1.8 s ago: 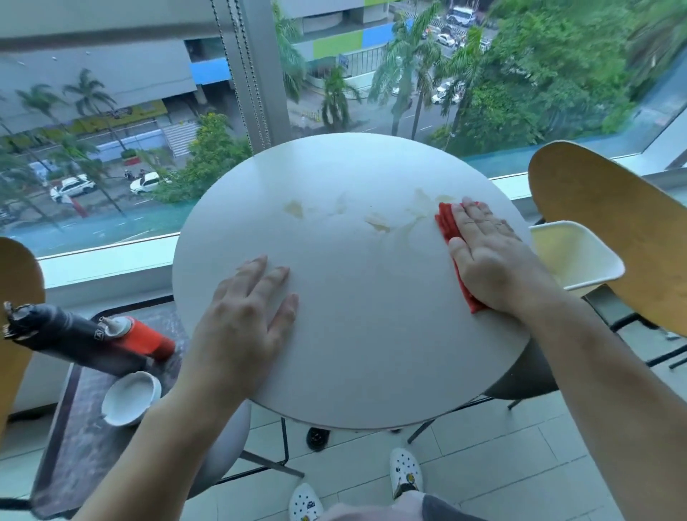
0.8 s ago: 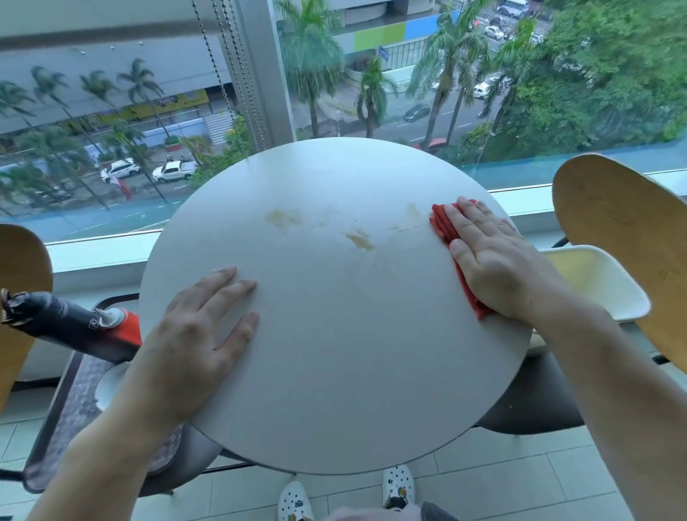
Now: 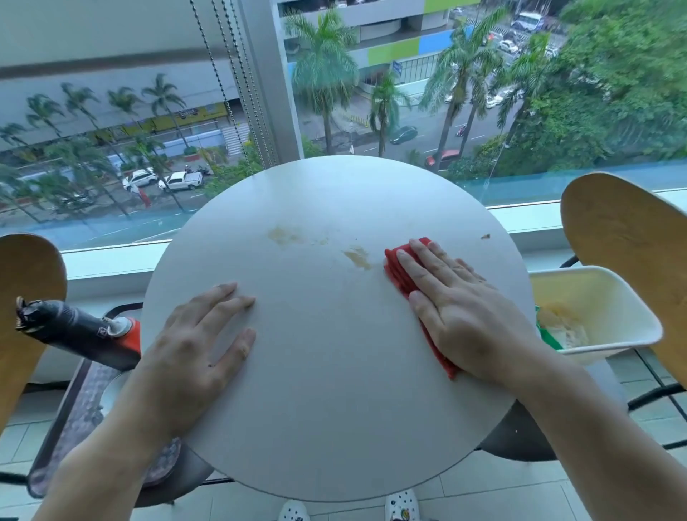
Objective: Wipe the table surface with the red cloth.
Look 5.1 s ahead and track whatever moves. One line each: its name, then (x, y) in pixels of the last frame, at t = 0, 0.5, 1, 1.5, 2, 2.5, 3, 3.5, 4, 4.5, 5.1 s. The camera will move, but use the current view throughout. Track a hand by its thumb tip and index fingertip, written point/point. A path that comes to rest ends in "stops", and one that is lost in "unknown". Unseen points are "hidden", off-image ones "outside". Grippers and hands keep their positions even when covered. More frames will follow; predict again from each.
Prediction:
red cloth: (425, 303) (407, 271) (353, 283) (372, 278) (301, 267) (329, 269) (278, 249) (292, 269) (251, 264) (301, 313) (286, 305)
left hand: (247, 337)/(251, 302) (247, 335)/(251, 302) (246, 334)/(250, 302) (244, 333)/(250, 302) (244, 333)/(249, 302) (243, 330)/(250, 299) (185, 307)/(182, 270) (185, 307)/(186, 275) (189, 306)/(182, 276) (192, 309)/(184, 276) (194, 307)/(189, 274)
right hand: (415, 286)/(403, 239) (395, 253)/(387, 213) (337, 270)/(322, 227) (357, 261)/(341, 222) (284, 257)/(272, 218) (317, 255)/(299, 219) (261, 238)/(251, 204) (279, 257)/(262, 223) (236, 255)/(224, 218) (291, 301)/(272, 259) (270, 293)/(261, 250)

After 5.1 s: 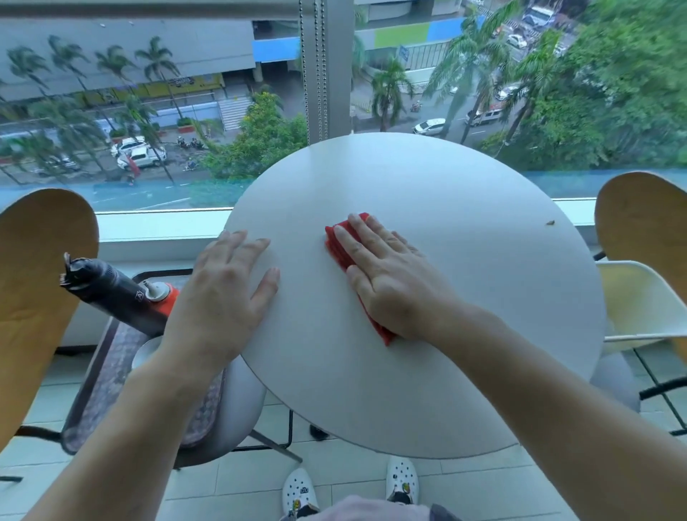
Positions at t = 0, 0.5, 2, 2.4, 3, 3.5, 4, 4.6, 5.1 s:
red cloth: (363, 275) (430, 323) (495, 219) (494, 235) (512, 214) (515, 237) (511, 208) (521, 230) (484, 189)
left hand: (274, 271)/(263, 238) (312, 279)/(295, 239) (361, 272)/(330, 228) (366, 269)/(333, 228) (367, 265)/(331, 225) stops
right hand: (350, 262)/(339, 219) (421, 308)/(399, 259) (489, 202)/(484, 171) (487, 223)/(473, 187) (508, 193)/(494, 165) (507, 224)/(492, 189) (506, 191)/(495, 162) (514, 218)/(493, 185) (477, 175)/(469, 147)

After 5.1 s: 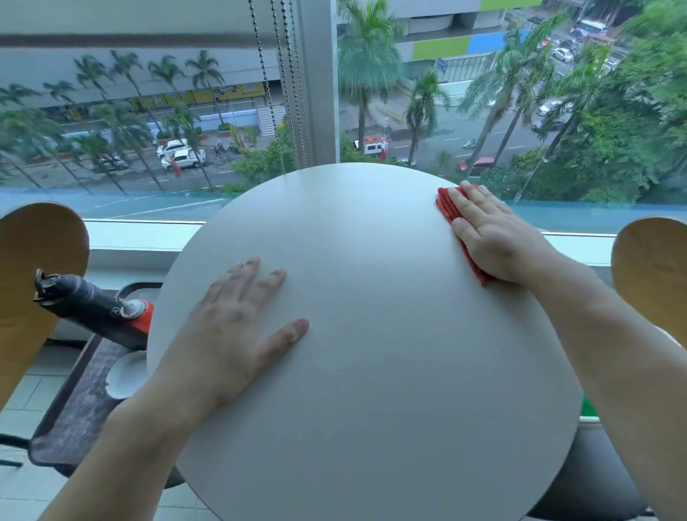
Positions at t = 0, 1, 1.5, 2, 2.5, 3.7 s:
red cloth: (467, 233) (436, 218) (402, 278) (366, 260) (340, 343) (278, 337)
left hand: (300, 321)/(280, 264) (286, 309)/(269, 255) (270, 311)/(259, 259) (254, 318)/(240, 268) (250, 319)/(238, 270) (194, 327)/(197, 286)
right hand: (457, 217)/(454, 185) (426, 203)/(426, 173) (391, 266)/(378, 227) (353, 246)/(354, 206) (326, 332)/(316, 278) (263, 322)/(268, 270)

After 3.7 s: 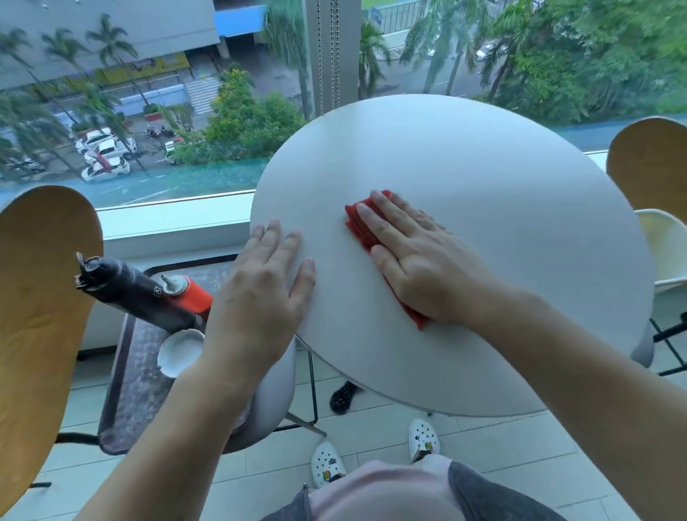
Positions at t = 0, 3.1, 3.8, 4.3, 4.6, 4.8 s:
red cloth: (389, 256) (330, 321) (294, 318) (271, 374) (257, 410) (246, 436)
left hand: (307, 260)/(291, 226) (340, 309)/(336, 249) (314, 324)/(245, 280) unknown
right hand: (375, 243)/(363, 196) (468, 292)/(447, 246) (468, 294)/(447, 246) (462, 310)/(437, 261) (389, 419)/(348, 362) (292, 487)/(255, 405)

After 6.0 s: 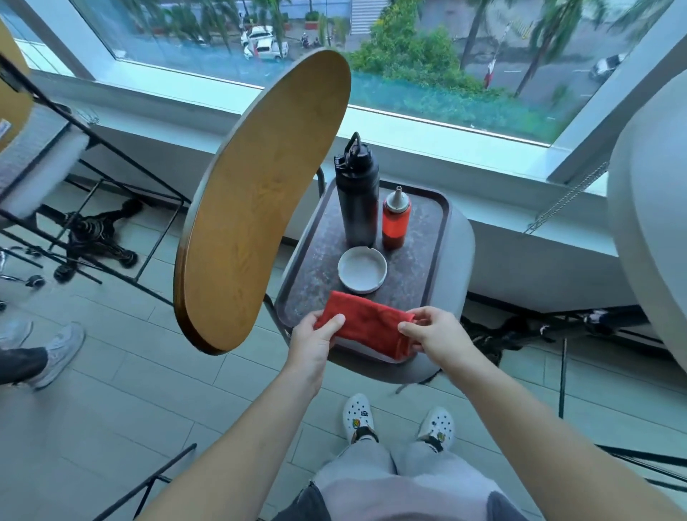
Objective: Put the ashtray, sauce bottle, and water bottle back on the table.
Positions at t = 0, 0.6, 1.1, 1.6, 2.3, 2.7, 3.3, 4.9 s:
red sauce squeeze bottle: (396, 220) (396, 220) (396, 220) (396, 220) (398, 217) (409, 230) (438, 226) hidden
left hand: (344, 318)/(339, 313) (338, 316)/(334, 317) (337, 308)/(330, 313) (340, 265)/(343, 264) (342, 259)/(341, 264) (337, 256)/(339, 262) (348, 239)/(355, 241) unknown
right hand: (398, 329)/(402, 323) (395, 321)/(399, 315) (397, 318)/(402, 312) (396, 243)/(415, 242) (380, 221)/(400, 210) (391, 233)/(409, 223) (417, 228)/(434, 219) unknown

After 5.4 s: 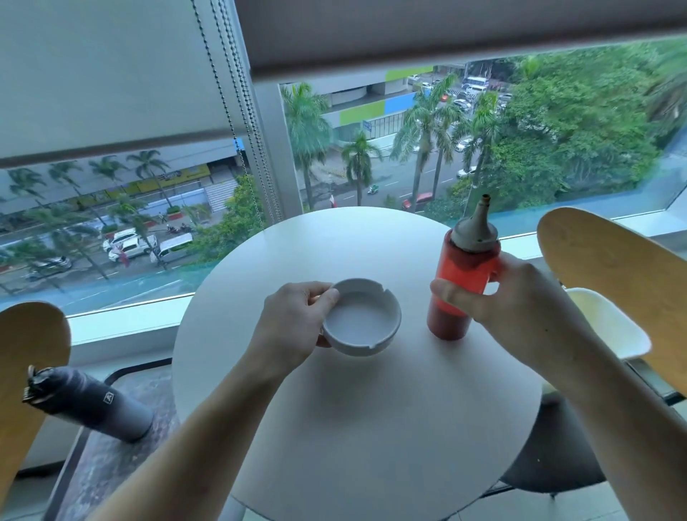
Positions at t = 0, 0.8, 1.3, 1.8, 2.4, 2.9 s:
left hand: (336, 288)/(347, 292) (337, 286)/(335, 305) (337, 287)/(334, 286) (255, 323)/(263, 315) (59, 432)/(75, 455) (30, 457)/(46, 449)
right hand: (437, 284)/(462, 285) (439, 291)/(465, 278) (437, 308)/(472, 289) (394, 353)/(435, 333) (70, 421)/(119, 414) (24, 428)/(47, 434)

